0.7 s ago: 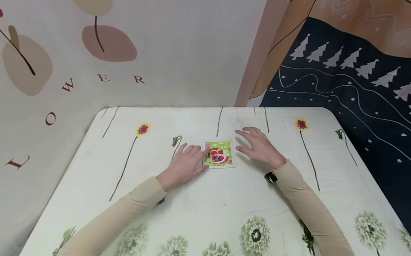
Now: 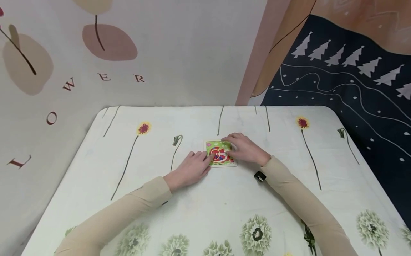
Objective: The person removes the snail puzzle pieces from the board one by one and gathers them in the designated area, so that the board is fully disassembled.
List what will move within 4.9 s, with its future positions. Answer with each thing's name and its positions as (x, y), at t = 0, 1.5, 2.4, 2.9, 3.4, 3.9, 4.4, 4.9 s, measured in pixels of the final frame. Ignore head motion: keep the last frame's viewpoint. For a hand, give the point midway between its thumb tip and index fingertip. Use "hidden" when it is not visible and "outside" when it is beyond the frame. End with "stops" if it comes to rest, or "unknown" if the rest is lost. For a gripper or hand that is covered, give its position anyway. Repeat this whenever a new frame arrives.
right hand: (218, 147) (207, 145) (206, 144) (206, 143) (207, 144) (208, 145) (206, 143) (209, 140)

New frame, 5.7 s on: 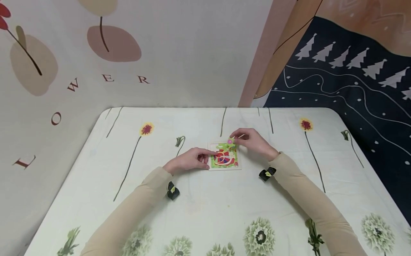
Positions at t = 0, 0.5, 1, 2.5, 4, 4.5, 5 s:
green puzzle piece with pink flower: (231, 142) (238, 141) (247, 138) (263, 133) hidden hidden hidden
right hand: (226, 139) (234, 138) (242, 135) (259, 129) (249, 130) (242, 133) (235, 135)

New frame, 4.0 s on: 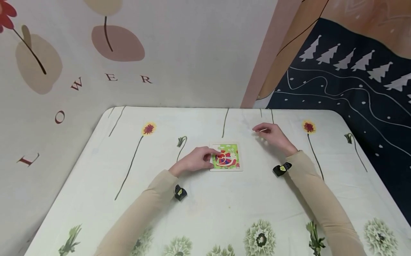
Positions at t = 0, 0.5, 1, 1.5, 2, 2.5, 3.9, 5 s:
right hand: (251, 131) (244, 134) (237, 136) (229, 139) (220, 142) (217, 146) (217, 148) (218, 143)

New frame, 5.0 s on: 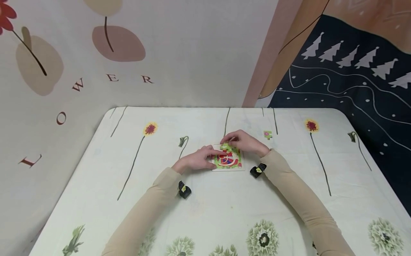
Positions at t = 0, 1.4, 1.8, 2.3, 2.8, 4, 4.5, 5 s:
green puzzle piece with red tab: (226, 147) (238, 147) (245, 148) (254, 149) (263, 148) (279, 140) (279, 136) (278, 136)
right hand: (220, 143) (232, 142) (239, 143) (247, 144) (256, 144) (275, 136) (275, 132) (273, 131)

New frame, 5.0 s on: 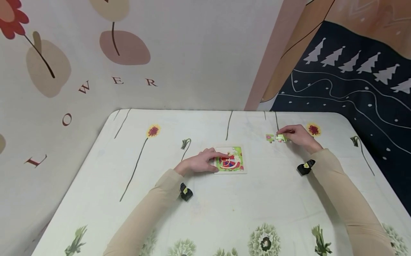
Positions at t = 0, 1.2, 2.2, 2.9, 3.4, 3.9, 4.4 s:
right hand: (275, 134) (275, 133) (254, 140) (240, 143) (230, 147) (230, 152) (231, 152)

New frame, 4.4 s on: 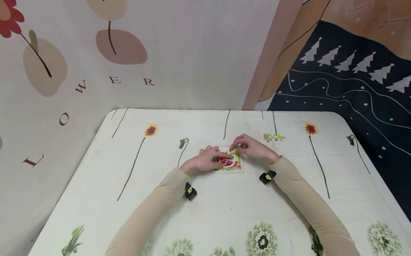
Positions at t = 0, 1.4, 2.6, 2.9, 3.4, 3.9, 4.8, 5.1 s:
green corner puzzle piece with white spots: (235, 151) (250, 149) (278, 145) (284, 143) (288, 141) (289, 138) stops
right hand: (228, 151) (246, 145) (274, 139) (280, 137) (284, 136) stops

